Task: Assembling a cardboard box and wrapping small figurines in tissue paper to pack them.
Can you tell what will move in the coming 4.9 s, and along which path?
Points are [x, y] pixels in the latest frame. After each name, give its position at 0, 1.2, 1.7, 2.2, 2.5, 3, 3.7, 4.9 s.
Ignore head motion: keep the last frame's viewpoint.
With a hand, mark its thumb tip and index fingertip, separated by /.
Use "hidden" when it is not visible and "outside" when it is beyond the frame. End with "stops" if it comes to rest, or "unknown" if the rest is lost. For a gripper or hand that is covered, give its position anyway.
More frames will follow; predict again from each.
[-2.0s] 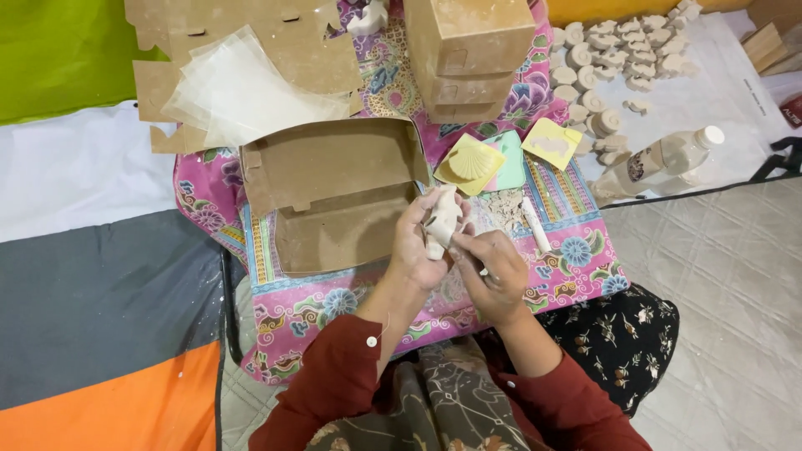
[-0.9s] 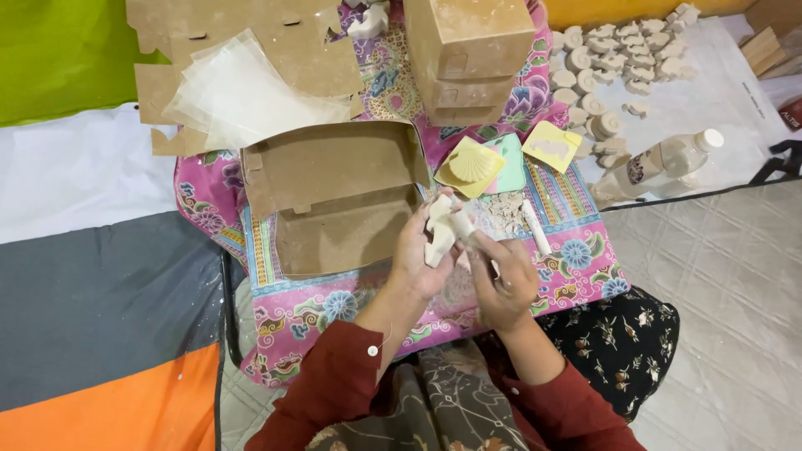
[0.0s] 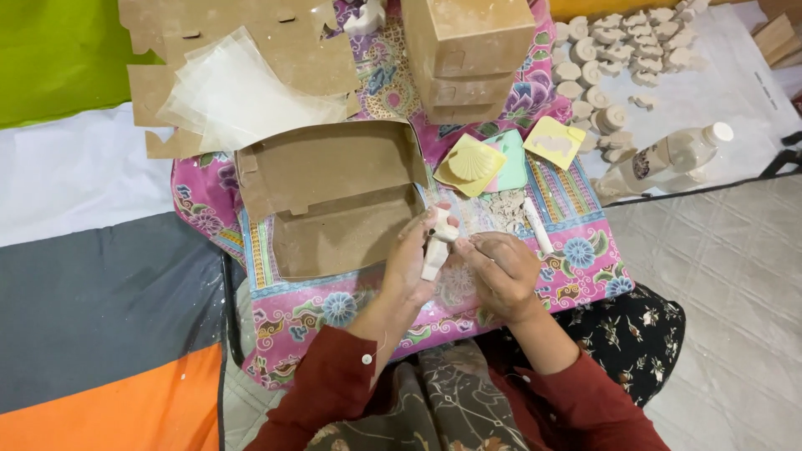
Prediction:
white plaster figurine: [439, 244] [439, 239] [439, 243] [431, 228] [432, 238] [432, 230] [430, 227] [456, 223]
small white-handled scraping knife: [469, 248] [470, 242] [467, 227] [464, 264] [462, 231] [466, 262] [440, 245] hidden
left hand: [434, 210]/[448, 207] [433, 210]/[450, 212] [434, 210]/[447, 211] [412, 192]/[444, 192] [421, 199]/[450, 201] [423, 196]/[445, 198] [411, 186]/[446, 192] [426, 186]/[468, 191]
right hand: [470, 249]/[460, 253] [475, 238]/[466, 234] [468, 232]/[472, 214] [442, 257]/[444, 239] [454, 236]/[454, 220] [446, 255]/[444, 242] [444, 246]/[438, 240] [457, 245]/[459, 246]

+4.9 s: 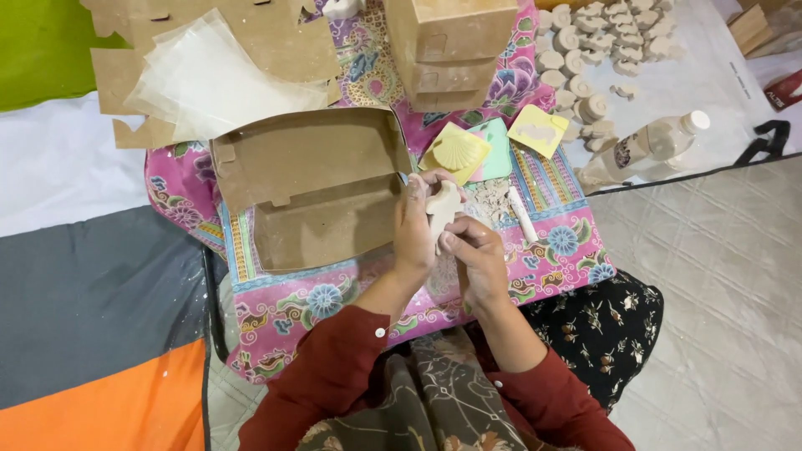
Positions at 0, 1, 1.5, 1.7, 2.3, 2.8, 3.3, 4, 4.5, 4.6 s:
white plaster figurine: [442, 210] [453, 223] [451, 198] [450, 201] [446, 214] [441, 219] [447, 216] [445, 228] [442, 208] [432, 203]
left hand: [411, 173]/[453, 178] [453, 195]/[475, 206] [445, 188]/[452, 168] [450, 186]/[453, 183] [441, 194]/[448, 189] [430, 183]/[433, 179] [440, 219]/[445, 195] [435, 178]/[458, 190] [451, 191]/[444, 181] [430, 180]/[430, 178]
right hand: [443, 234]/[445, 234] [464, 193]/[442, 158] [465, 211]/[469, 180] [462, 212]/[458, 208] [453, 221]/[447, 215] [432, 227]/[440, 201] [462, 203]/[447, 213] [455, 210]/[445, 234] [446, 225]/[441, 209] [439, 231]/[443, 213]

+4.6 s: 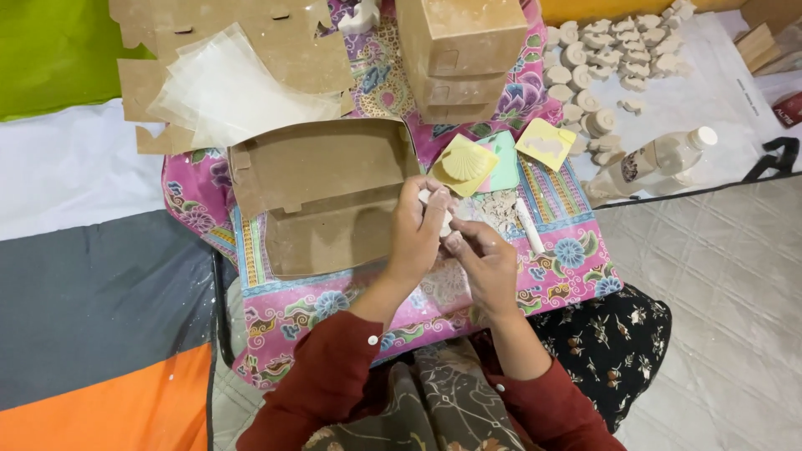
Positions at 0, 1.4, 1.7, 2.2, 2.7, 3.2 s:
white plaster figurine: [440, 213] [438, 232] [439, 221] [442, 235] [460, 213] [457, 239]
left hand: [438, 191]/[438, 188] [446, 210]/[453, 214] [443, 212]/[445, 210] [445, 236]/[449, 231] [460, 210]/[447, 176] [456, 210]/[462, 188]
right hand: [446, 241]/[450, 223] [444, 242]/[448, 235] [436, 236]/[433, 222] [465, 223]/[452, 213] [465, 229]/[474, 198] [481, 248]/[458, 186]

